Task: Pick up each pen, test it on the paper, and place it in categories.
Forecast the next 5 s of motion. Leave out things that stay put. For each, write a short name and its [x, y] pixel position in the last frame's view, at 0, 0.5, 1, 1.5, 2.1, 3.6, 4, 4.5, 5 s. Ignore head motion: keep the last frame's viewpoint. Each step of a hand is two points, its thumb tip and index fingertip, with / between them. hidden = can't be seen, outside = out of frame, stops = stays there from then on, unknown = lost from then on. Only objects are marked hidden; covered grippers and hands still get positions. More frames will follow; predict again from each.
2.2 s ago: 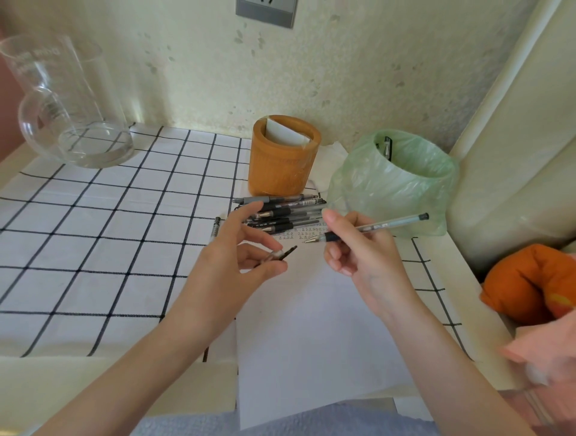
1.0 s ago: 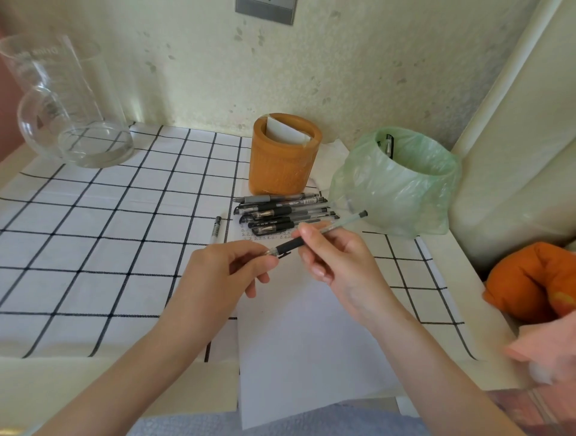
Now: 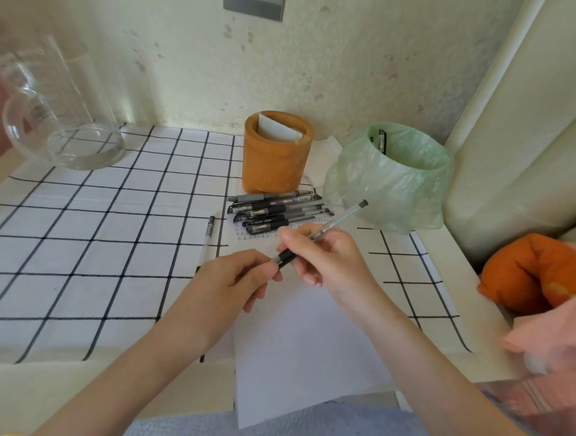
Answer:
black gel pen: [315, 236] [302, 225] [283, 215] hidden hidden hidden hidden hidden hidden
pen cap with black clip: [273, 263] [264, 251] hidden hidden hidden hidden hidden hidden hidden
black gel pen: [204, 249] [204, 249] [204, 249] [192, 229] [229, 223] [380, 213] stops
left hand: [275, 261]/[283, 283] [265, 250]/[270, 265] [218, 250]/[179, 256] [192, 245]/[176, 253] [230, 234]/[220, 243] [292, 296]/[290, 246] [290, 301]/[288, 249] stops
right hand: [282, 230]/[282, 253] [267, 242]/[264, 242] [268, 208]/[250, 223] [286, 219]/[276, 215] [284, 226]/[274, 220] [348, 196]/[340, 211] [352, 208]/[359, 225] [352, 213]/[368, 226] [353, 213]/[368, 225]

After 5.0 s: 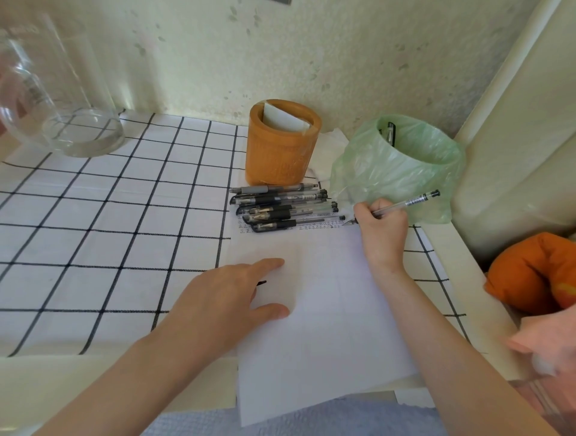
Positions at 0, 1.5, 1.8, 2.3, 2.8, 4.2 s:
black gel pen: [391, 208] [393, 208] [398, 208] [399, 204] [367, 209] [306, 232]
pen cap with black clip: [261, 283] [260, 283] [260, 283] [260, 283] [259, 254] [257, 262]
left hand: [293, 295]/[292, 243] [294, 296]/[292, 243] [294, 295]/[291, 243] [293, 291]/[288, 241] [273, 252]/[262, 181] [274, 249]/[266, 277]
right hand: [359, 207]/[375, 220] [360, 210]/[377, 220] [362, 208]/[375, 219] [357, 195]/[367, 215] [337, 195]/[336, 215] [281, 231]/[277, 243]

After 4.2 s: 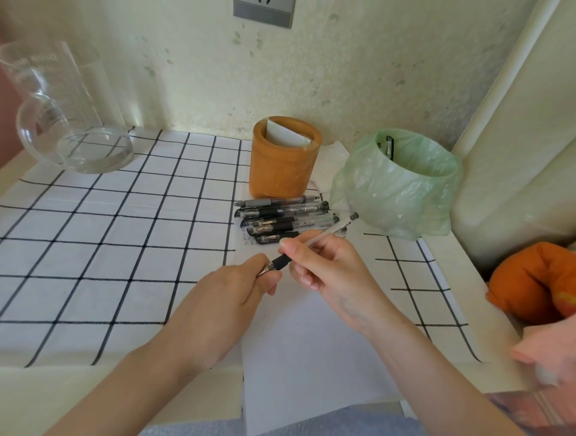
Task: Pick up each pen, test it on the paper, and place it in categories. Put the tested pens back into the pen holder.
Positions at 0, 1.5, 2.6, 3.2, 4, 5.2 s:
orange pen holder: [284, 158] [284, 158] [281, 158] [207, 171] [185, 253] [181, 237]
black gel pen: [308, 245] [279, 231] hidden hidden hidden hidden
bunch of black pens: [284, 218] [284, 218] [284, 218] [284, 218] [284, 218] [275, 203]
left hand: [278, 262]/[270, 289] [277, 289]/[270, 239] [221, 218]/[187, 150] [234, 244]/[167, 121] [218, 299]/[147, 194] [218, 282]/[138, 188]
right hand: [284, 244]/[280, 256] [292, 205]/[282, 199] [259, 167]/[309, 133] [184, 238]/[230, 131] [305, 245]/[301, 219] [291, 220]/[263, 184]

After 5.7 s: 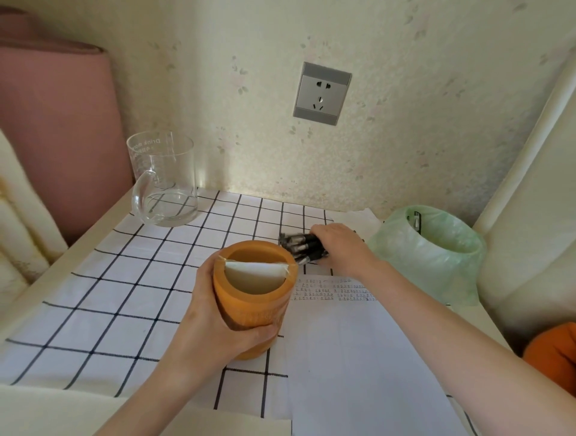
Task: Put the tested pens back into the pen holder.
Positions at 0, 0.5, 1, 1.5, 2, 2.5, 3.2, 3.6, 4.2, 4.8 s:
orange pen holder: [254, 295] [255, 299] [264, 296] [281, 298] [296, 301] [288, 301] [283, 301] [283, 301] [283, 297] [287, 300]
bunch of black pens: [311, 246] [350, 330] [352, 342] stops
black gel pen: hidden hidden hidden hidden [417, 258] [271, 276] stops
black gel pen: hidden hidden hidden hidden hidden hidden [355, 348] [357, 348] [367, 256] [258, 283]
left hand: [278, 335]/[231, 250] [283, 340]/[233, 252] [290, 337]/[242, 247] [307, 343]/[258, 249] [317, 356]/[280, 256] [310, 349]/[269, 254] [308, 352]/[257, 256] [305, 345]/[253, 254] [311, 339]/[258, 250] [310, 333]/[272, 254]
right hand: [313, 257]/[312, 240] [354, 320]/[333, 317] [377, 314]/[318, 301] [354, 309]/[367, 315] [400, 255]/[392, 254] [351, 278]/[348, 280] [344, 322]/[353, 342] [340, 312]/[354, 342] [347, 261]/[336, 261] [354, 301]/[359, 309]

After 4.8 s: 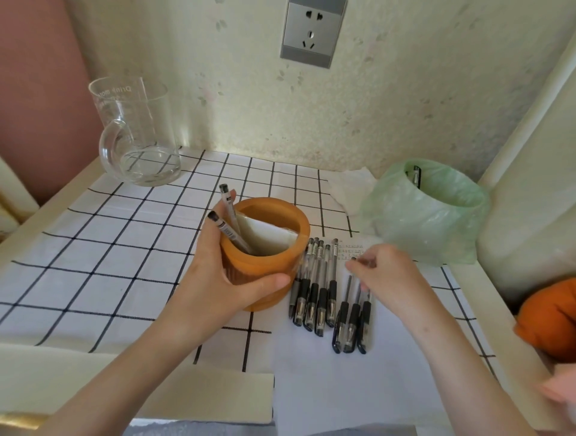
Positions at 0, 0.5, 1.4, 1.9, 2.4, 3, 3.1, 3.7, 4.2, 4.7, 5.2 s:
orange pen holder: [264, 252] [263, 252] [264, 255] [266, 254] [266, 255] [265, 254] [266, 254] [265, 259] [265, 264] [271, 256] [274, 259]
black gel pen: [332, 282] [337, 267] [291, 226] [291, 226] [291, 226] [291, 226] [291, 226] hidden hidden hidden hidden
pair of black gel pens: [347, 307] [347, 307] [347, 307] [347, 307] [346, 304] [387, 230] [402, 209] [290, 216] [247, 228] hidden hidden
black gel pen: [365, 312] [365, 312] [365, 312] [365, 312] [365, 312] [365, 312] [365, 312] [365, 312] [365, 312] [365, 312] [384, 226]
left hand: [290, 286]/[247, 202] [290, 285]/[242, 196] [251, 219]/[244, 207] [252, 217]/[247, 197] [245, 217]/[256, 197] [299, 239]/[248, 177] [305, 236]/[251, 176] [253, 212]/[266, 190] [214, 179]/[263, 176] [264, 217]/[258, 187] [259, 216]/[276, 199]
right hand: [344, 258]/[349, 267] [330, 259]/[341, 273] [356, 245]/[371, 260] [344, 263]/[368, 265] [336, 275]/[358, 285] [386, 197]/[385, 218] [402, 181]/[401, 199] [263, 224]/[272, 227] [252, 240]/[249, 193] [355, 283]/[369, 294] [384, 208]/[388, 205]

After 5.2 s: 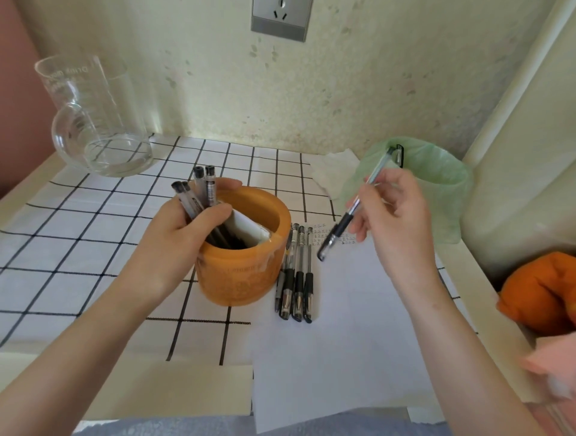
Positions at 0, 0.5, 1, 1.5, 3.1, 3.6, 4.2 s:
orange pen holder: [243, 246] [243, 247] [243, 247] [243, 247] [232, 250] [232, 250] [239, 244]
black gel pen: [356, 205] [273, 186] [226, 190] stops
black gel pen: [309, 273] [309, 273] [309, 273] [308, 278] [215, 209] hidden hidden
left hand: [228, 202]/[246, 182] [229, 201]/[247, 182] [231, 202]/[237, 166] [230, 202]/[236, 165] [124, 152]/[165, 118] [215, 181]/[164, 123] [258, 281]/[187, 164]
right hand: [363, 188]/[366, 185] [289, 181]/[280, 164] [288, 254]/[305, 265] [298, 261]/[316, 258] [221, 220]/[229, 186] [302, 198]/[290, 192] [291, 264]/[304, 269]

